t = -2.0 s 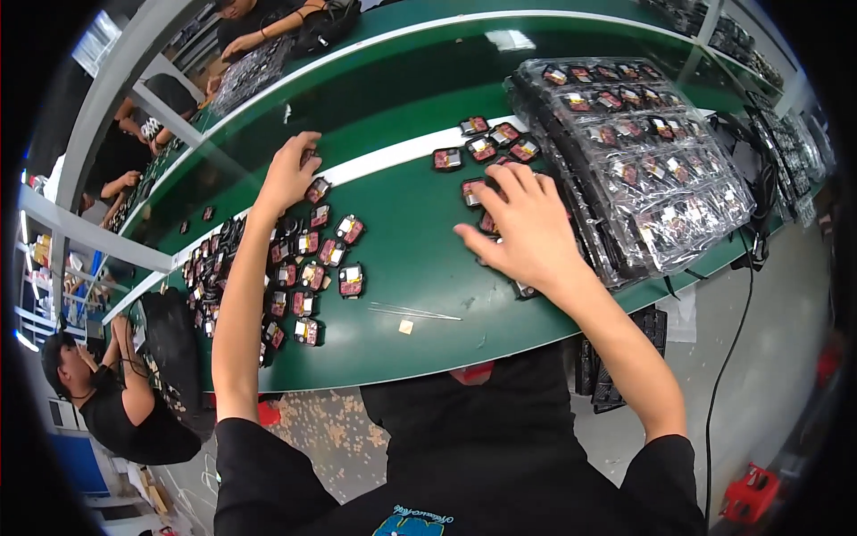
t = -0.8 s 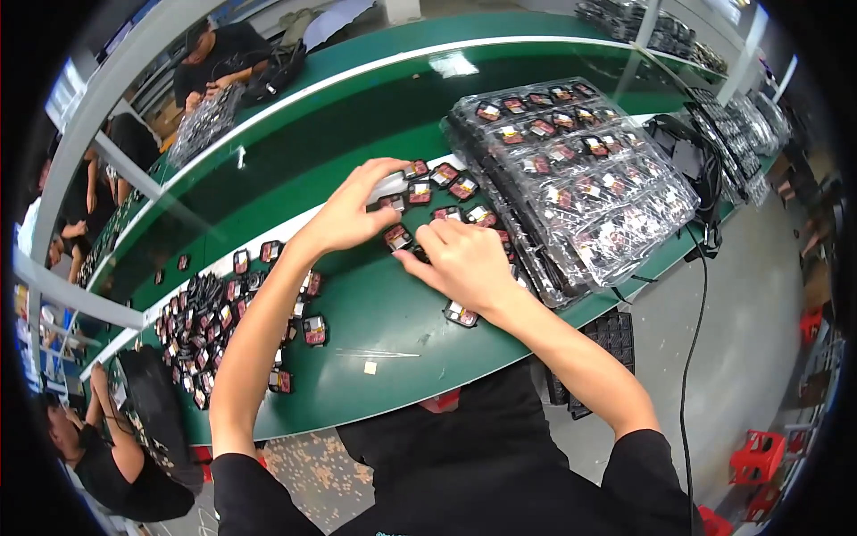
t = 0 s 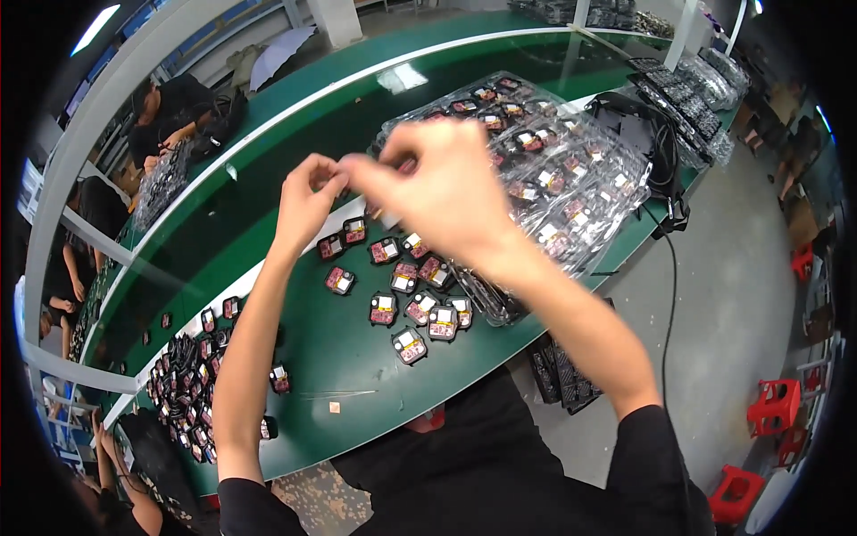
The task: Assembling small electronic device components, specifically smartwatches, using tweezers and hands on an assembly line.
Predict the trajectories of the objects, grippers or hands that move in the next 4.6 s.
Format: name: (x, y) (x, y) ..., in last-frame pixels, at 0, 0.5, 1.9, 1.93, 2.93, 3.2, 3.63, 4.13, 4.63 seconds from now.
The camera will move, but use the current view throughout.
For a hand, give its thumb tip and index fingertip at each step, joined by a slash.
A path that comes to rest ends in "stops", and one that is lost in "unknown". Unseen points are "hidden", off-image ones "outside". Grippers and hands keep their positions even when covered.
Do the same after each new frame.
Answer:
open smartwatch module: (325, 174) (437, 133) (474, 169) (474, 169) (449, 192) (449, 194) (450, 193) (457, 187) (457, 187)
left hand: (342, 180)/(336, 176) (445, 135)/(442, 128) (483, 182)/(477, 155) (483, 183)/(477, 157) (455, 206)/(444, 177) (455, 211)/(444, 179) (457, 211)/(444, 179) (413, 235)/(415, 193) (388, 243)/(362, 189)
right hand: (350, 169)/(379, 175) (468, 96)/(502, 115) (508, 67)/(516, 81) (509, 66)/(517, 80) (490, 100)/(510, 93) (488, 109)/(514, 99) (534, 101)/(559, 109) (555, 136)/(582, 130) (402, 396)/(380, 309)

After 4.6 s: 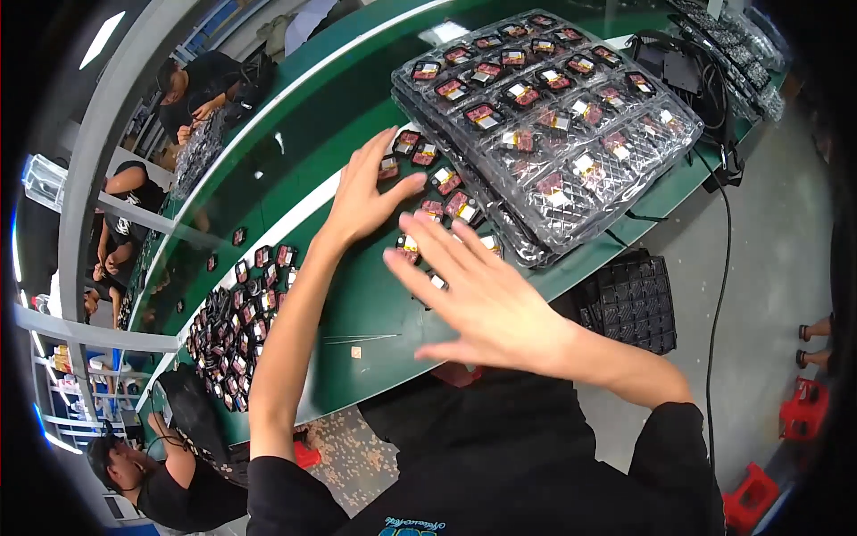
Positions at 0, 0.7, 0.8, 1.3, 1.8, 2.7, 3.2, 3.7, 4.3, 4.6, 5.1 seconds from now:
open smartwatch module: hidden (430, 167) (428, 168) (418, 149) (500, 77) (627, 73) (615, 96) (615, 96) (615, 96) (615, 96) hidden
left hand: (420, 184)/(392, 131) (437, 183)/(416, 169) (439, 180)/(414, 170) (429, 153)/(411, 155) (507, 87)/(488, 90) (639, 81)/(614, 70) (486, 100)/(483, 85) (373, 211)/(366, 187) (378, 208)/(372, 188) (470, 197)/(462, 148) (525, 140)/(515, 109)
right hand: (426, 344)/(402, 249) (421, 268)/(426, 231) (422, 268)/(424, 233) (423, 266)/(426, 208) (407, 267)/(410, 211) (405, 272)/(410, 221) (420, 248)/(412, 226) (399, 227)/(404, 215) (425, 90)/(454, 77) (464, 84)/(488, 72) (579, 126)/(596, 120)

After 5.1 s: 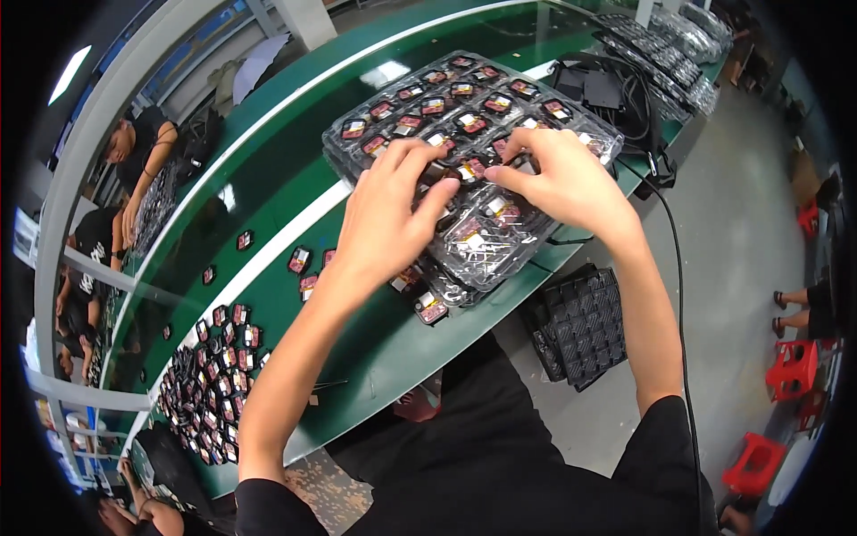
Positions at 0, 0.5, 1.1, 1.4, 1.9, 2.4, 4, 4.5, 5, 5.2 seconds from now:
black plastic compartment tray: (584, 326) (584, 326) (584, 326) (584, 326) (584, 326) (584, 326) (597, 323) (594, 330) (769, 307) (819, 220)
open smartwatch module: (245, 240) (245, 240) (245, 240) (245, 240) (245, 240) (255, 228) (269, 263) (267, 262) (267, 266) (271, 269)
open smartwatch module: (209, 275) (209, 275) (209, 275) (215, 269) (226, 258) (244, 234) (241, 265) (241, 264) (244, 270) (254, 270)
open smartwatch module: (406, 279) (406, 279) (406, 279) (406, 279) (392, 306) (379, 333) (483, 241) stops
left hand: (445, 187)/(435, 158) (524, 168)/(520, 152) (381, 172)/(381, 153) (274, 217)/(253, 203) (276, 224)/(263, 210) (264, 229)/(248, 228) (259, 269)/(252, 262) (261, 266)/(253, 259) (266, 272)/(254, 266) (278, 275)/(261, 269)
right hand: (497, 165)/(516, 155) (565, 89)/(574, 102) (598, 91)/(586, 90) (409, 369)/(396, 324) (379, 330)/(375, 285) (366, 336)/(390, 319) (577, 353)/(587, 362) (586, 383)/(583, 390) (765, 350)/(762, 354) (831, 307)/(828, 295)

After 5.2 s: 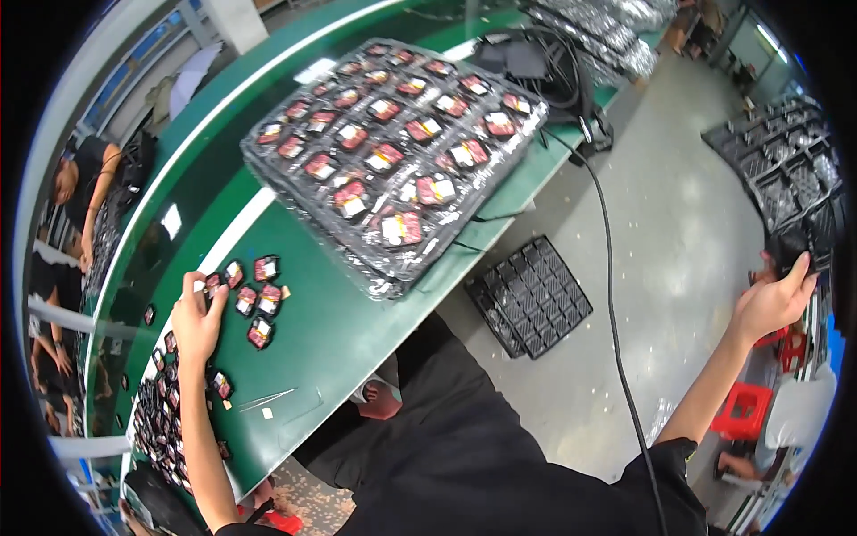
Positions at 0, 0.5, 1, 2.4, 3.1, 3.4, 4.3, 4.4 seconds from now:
black plastic compartment tray: (779, 172) outside outside (414, 143) (395, 137) stops
open smartwatch module: (212, 283) (218, 278) (213, 279) (383, 97) stops
open smartwatch module: (198, 287) (207, 284) (205, 287) hidden (348, 128) stops
open smartwatch module: (260, 331) (260, 331) (260, 331) (260, 331) (260, 331) (273, 314) hidden hidden
open smartwatch module: (269, 299) (269, 299) (269, 299) (269, 299) (269, 299) (280, 291) (215, 203) (230, 163)
left hand: (221, 288)/(205, 284) (230, 284)/(213, 281) (225, 283)/(213, 284) (399, 69)/(368, 79) (270, 284)/(248, 232) (313, 308)/(283, 242) (239, 189)/(225, 207) (256, 155)/(237, 169)
right hand: (803, 257)/(798, 245) (711, 45)/(701, 35) (603, 33)/(587, 31) (423, 265)/(452, 232) (767, 268)/(750, 252) (641, 314)/(632, 310) (294, 334)/(273, 305) (298, 333)/(276, 306)

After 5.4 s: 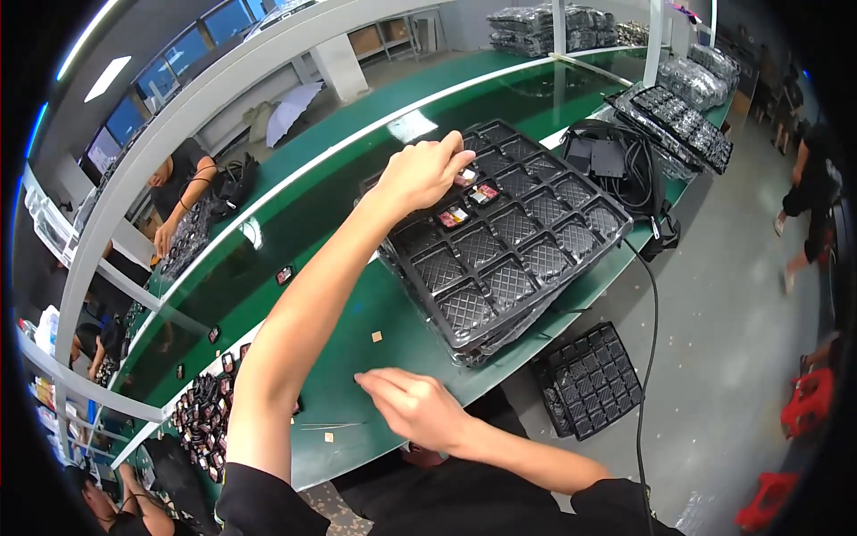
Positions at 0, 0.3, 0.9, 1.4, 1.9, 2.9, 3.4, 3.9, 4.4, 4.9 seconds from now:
open smartwatch module: (285, 275) (285, 275) (285, 275) (285, 275) (285, 275) (285, 275) (287, 268) (260, 343) (283, 339) (283, 339)
open smartwatch module: (214, 334) (214, 334) (214, 334) (214, 334) (214, 334) (214, 334) (214, 334) (214, 334) (231, 318) (248, 350)
left hand: (471, 156)/(451, 156) (450, 124)/(436, 137) (446, 148)/(455, 134) (511, 138)/(514, 123) (454, 192)/(454, 171) (311, 230)/(306, 213) (334, 252)/(329, 236) (282, 342)/(280, 318) (266, 303)/(260, 293) (225, 338)/(219, 327)
right hand: (376, 394)/(364, 376) (473, 345)/(453, 318) (503, 139)/(500, 132) (533, 173)/(527, 167) (536, 177)/(534, 165) (483, 334)/(476, 324) (356, 400)/(348, 370) (349, 422)/(344, 416) (348, 411)/(343, 407) (349, 411)/(345, 406)

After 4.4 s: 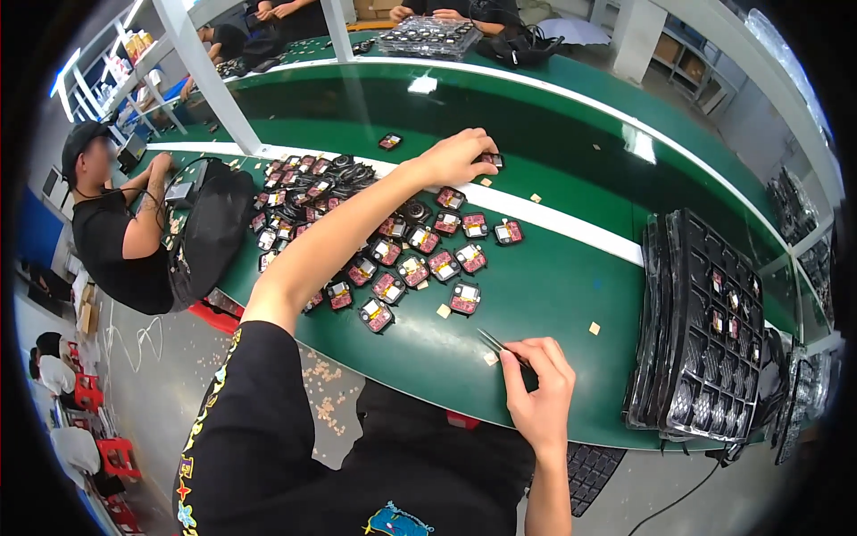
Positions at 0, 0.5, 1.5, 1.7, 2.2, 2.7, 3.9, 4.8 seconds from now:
metal tweezers: (502, 348) (504, 350) (577, 329) (569, 340) (560, 331) (553, 344) (540, 384) (530, 378)
open smartwatch module: (390, 141) (402, 138) (498, 395) (503, 417) (499, 423) (504, 423) (516, 370) (511, 372)
open smartwatch module: (490, 161) (466, 202) (466, 202) (466, 202) (466, 202) (466, 202) hidden hidden
left hand: (496, 171)/(494, 156) (427, 157)/(427, 140) (517, 389)/(528, 362) (504, 394)/(523, 361) (496, 389)/(512, 350) (499, 394)/(507, 359) (491, 409)/(504, 355) (489, 411)/(493, 354)
right hand: (507, 356)/(510, 350) (508, 357)/(512, 350) (576, 339)/(565, 330) (567, 349)/(557, 343) (558, 336)/(550, 333) (554, 349)/(548, 345) (538, 391)/(538, 383) (538, 391)/(540, 375)

